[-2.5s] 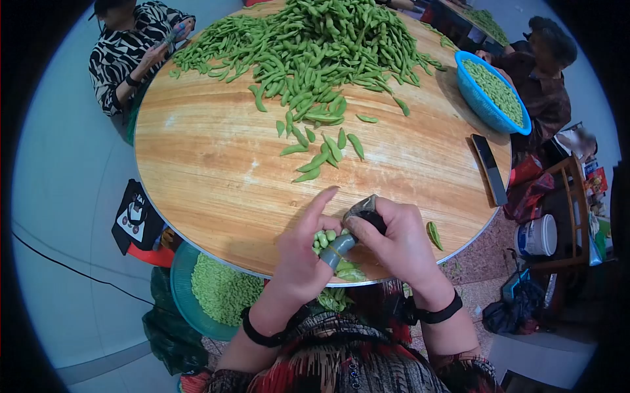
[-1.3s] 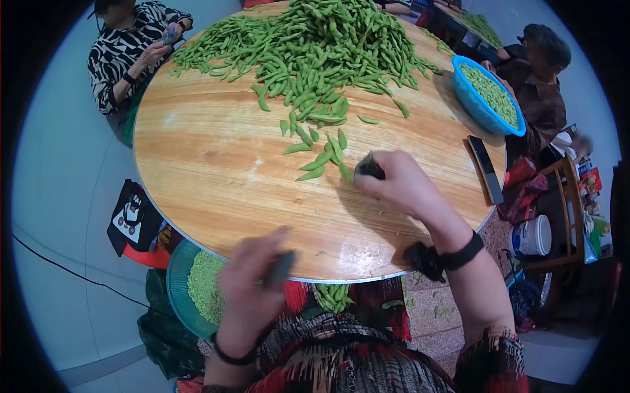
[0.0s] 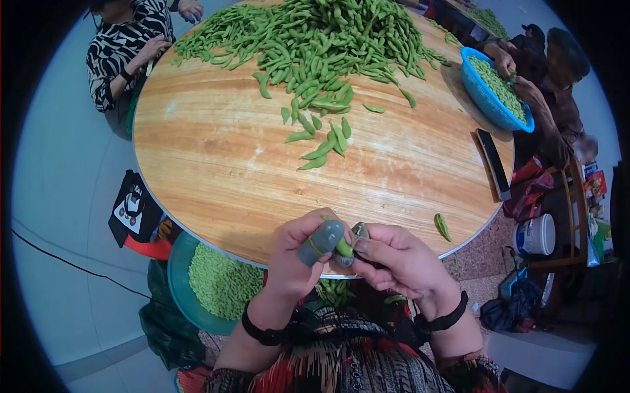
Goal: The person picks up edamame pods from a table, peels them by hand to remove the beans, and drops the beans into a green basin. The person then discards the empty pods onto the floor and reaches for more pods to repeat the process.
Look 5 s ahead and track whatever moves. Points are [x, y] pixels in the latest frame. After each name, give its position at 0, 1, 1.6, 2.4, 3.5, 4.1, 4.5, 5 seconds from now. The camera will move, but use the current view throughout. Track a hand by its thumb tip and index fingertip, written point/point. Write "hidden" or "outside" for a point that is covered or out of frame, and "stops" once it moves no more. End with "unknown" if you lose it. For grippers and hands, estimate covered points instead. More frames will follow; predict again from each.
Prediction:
green edamame pod: [340, 137] [351, 163] [328, 228] [316, 217] hidden hidden hidden hidden
green edamame pod: [345, 128] [345, 128] [345, 128] [345, 128] [339, 224] [331, 210] [335, 236] hidden
green edamame pod: hidden hidden hidden hidden [320, 167] [320, 167] [340, 165] [323, 242]
handful of shelled beans: hidden [312, 224] [307, 225] [301, 227] hidden [302, 231] stops
left hand: [340, 244]/[343, 239] [346, 227]/[352, 205] [322, 220]/[329, 214] [327, 229]/[330, 205] [316, 227]/[323, 214] [322, 229]/[324, 213] [321, 241]/[334, 221] [322, 238]/[327, 210]
right hand: [360, 240]/[361, 260] [360, 178]/[366, 175] [350, 236]/[352, 256] [348, 217]/[345, 236] [351, 240]/[342, 253] [343, 218]/[339, 237] [356, 171]/[370, 168] [350, 243]/[346, 256]

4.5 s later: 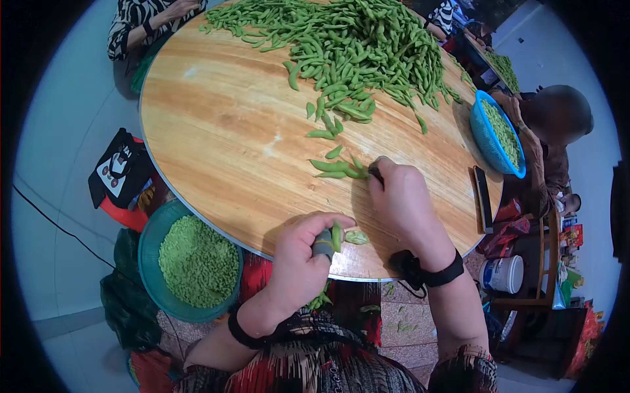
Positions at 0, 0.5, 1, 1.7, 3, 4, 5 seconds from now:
green edamame pod: [360, 170] [356, 236] [342, 220] hidden hidden hidden hidden
green edamame pod: [354, 189] [354, 189] [354, 189] [354, 189] [346, 219] [346, 237] [344, 274]
green edamame pod: [331, 175] [331, 175] [331, 175] [331, 175] [331, 175] [331, 175] [333, 191]
handful of shelled beans: [320, 224] [322, 223] [312, 235] [320, 228] [314, 227] hidden [296, 231]
left hand: [333, 238]/[350, 221] [346, 234]/[353, 208] [342, 228]/[343, 224] [348, 233]/[351, 221] [331, 229]/[336, 202] [332, 247]/[344, 235] [324, 229]/[327, 203]
right hand: [371, 179]/[383, 179] [371, 243]/[362, 255] [355, 241]/[361, 251] [359, 235]/[361, 248] [354, 224]/[354, 231] [358, 242]/[347, 252] [344, 199]/[344, 196]

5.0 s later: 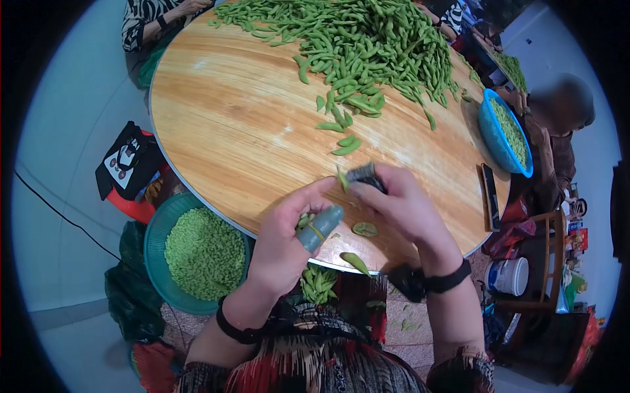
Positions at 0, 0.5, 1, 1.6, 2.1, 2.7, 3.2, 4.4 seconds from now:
green edamame pod: [343, 180] [345, 226] [334, 204] [357, 247] stops
green edamame pod: [346, 148] [346, 148] [346, 148] [344, 168] [347, 223] [342, 200] hidden hidden
handful of shelled beans: [305, 220] [302, 219] [314, 219] [316, 221] [308, 216] [322, 207] hidden hidden
left hand: [333, 218]/[336, 193] [338, 216]/[337, 216] [342, 220]/[341, 196] [339, 218]/[350, 193] [337, 209]/[342, 201] [351, 205]/[353, 195] [334, 189]/[342, 166] [175, 244]/[175, 228]
right hand: [353, 190]/[354, 187] [363, 229]/[362, 250] [355, 208]/[353, 226] [360, 180]/[371, 175] [370, 224]/[359, 240] [361, 215]/[356, 229] [341, 207]/[355, 200] [341, 143]/[359, 143]

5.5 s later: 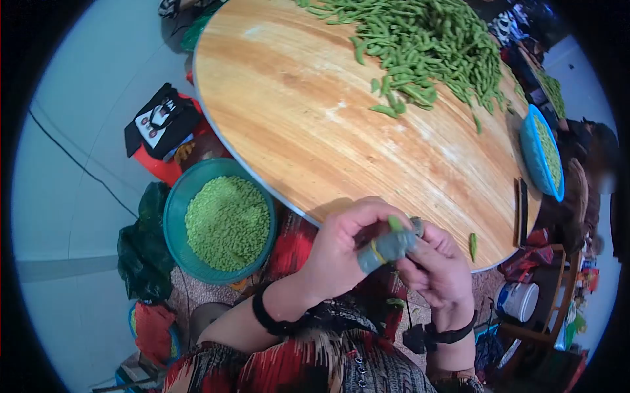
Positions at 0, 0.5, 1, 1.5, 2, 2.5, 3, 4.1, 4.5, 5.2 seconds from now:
short green edamame pod: [396, 225] [367, 277] hidden hidden hidden hidden hidden hidden hidden hidden
green edamame pod: [477, 123] [477, 123] [477, 123] [477, 123] [477, 123] [478, 121] [428, 161] [401, 196] hidden hidden
green edamame pod: hidden hidden hidden hidden hidden hidden hidden [430, 171] [430, 171] [414, 197]
left hand: [402, 245]/[409, 233] [248, 222]/[258, 206] [241, 256]/[237, 260] [222, 253]/[224, 252] [361, 285]/[378, 247] [394, 296]/[415, 289] [416, 170]/[421, 154] [401, 212]/[416, 189] [382, 236]/[399, 221] [411, 209]/[415, 192]
right hand: [410, 241]/[395, 240] [376, 277]/[378, 285] [383, 289]/[390, 285] [491, 115]/[494, 112] [435, 93]/[438, 84] [487, 129]/[491, 127] [446, 170]/[454, 165] [423, 212]/[425, 222] [422, 225]/[425, 228] [454, 210]/[441, 225]

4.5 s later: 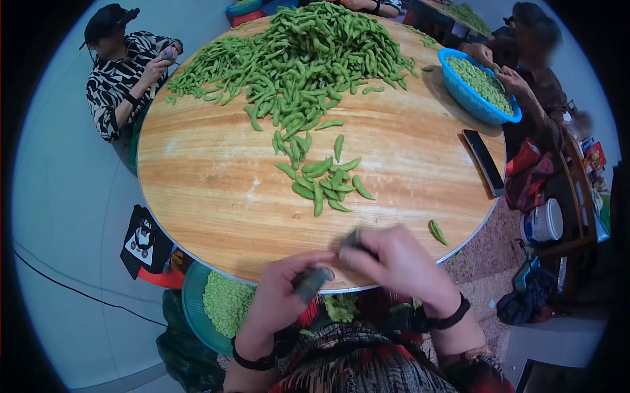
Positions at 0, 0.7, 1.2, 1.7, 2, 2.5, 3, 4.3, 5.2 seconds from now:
green edamame pod: [339, 205] [331, 237] [343, 257] [336, 287] hidden hidden hidden hidden hidden
green edamame pod: [318, 198] [318, 198] [318, 198] [317, 200] [314, 224] [327, 265] [334, 263] hidden hidden
green edamame pod: [303, 192] [303, 192] [303, 192] [303, 192] [303, 192] [303, 192] [303, 192] [329, 247] [313, 233]
left hand: [323, 279]/[332, 260] [330, 249]/[325, 235] [330, 257]/[332, 247] [324, 285]/[341, 278] [304, 250]/[307, 227] [317, 249]/[318, 248] [329, 247]/[328, 255] [329, 265]/[333, 238] [335, 252]/[333, 242]
right hand: [346, 258]/[356, 255] [362, 234]/[360, 251] [354, 248]/[352, 261] [316, 213]/[335, 211] [326, 236]/[337, 234] [346, 266]/[355, 287] [342, 261]/[350, 281] [340, 249]/[343, 261] [344, 253]/[342, 265]

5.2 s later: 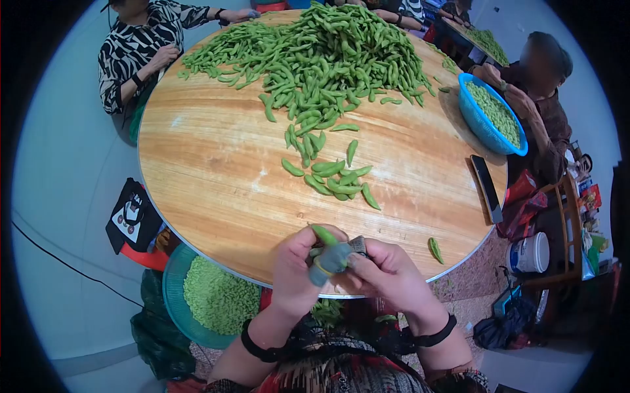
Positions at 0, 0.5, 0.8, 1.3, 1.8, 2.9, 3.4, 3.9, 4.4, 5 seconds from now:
green edamame pod: [325, 236] [343, 222] [351, 227] [353, 230] [356, 234] hidden hidden hidden hidden hidden
green edamame pod: [369, 196] [369, 196] [369, 196] [369, 196] [369, 196] [347, 256] [336, 241] [336, 237] hidden hidden
green edamame pod: hidden hidden hidden hidden hidden [341, 189] [341, 189] [341, 189] [362, 213] [355, 237]
handful of shelled beans: hidden hidden hidden hidden [335, 252] [312, 258] [323, 256] [325, 255] [327, 255] [317, 241]
left hand: [343, 258]/[341, 247] [336, 242]/[337, 208] [343, 252]/[354, 214] [350, 251]/[359, 216] [346, 255]/[350, 242] [337, 253]/[341, 247] [352, 257]/[353, 248] [327, 238]/[332, 215] [356, 252]/[352, 219] [348, 243]/[347, 223]
right hand: [351, 259]/[347, 271] [355, 228]/[358, 230] [355, 236]/[356, 236] [363, 234]/[361, 234] [368, 231]/[367, 233] [369, 262]/[366, 284] [357, 257]/[355, 271] [368, 188]/[371, 184] [374, 222]/[370, 225] [378, 238]/[378, 259]

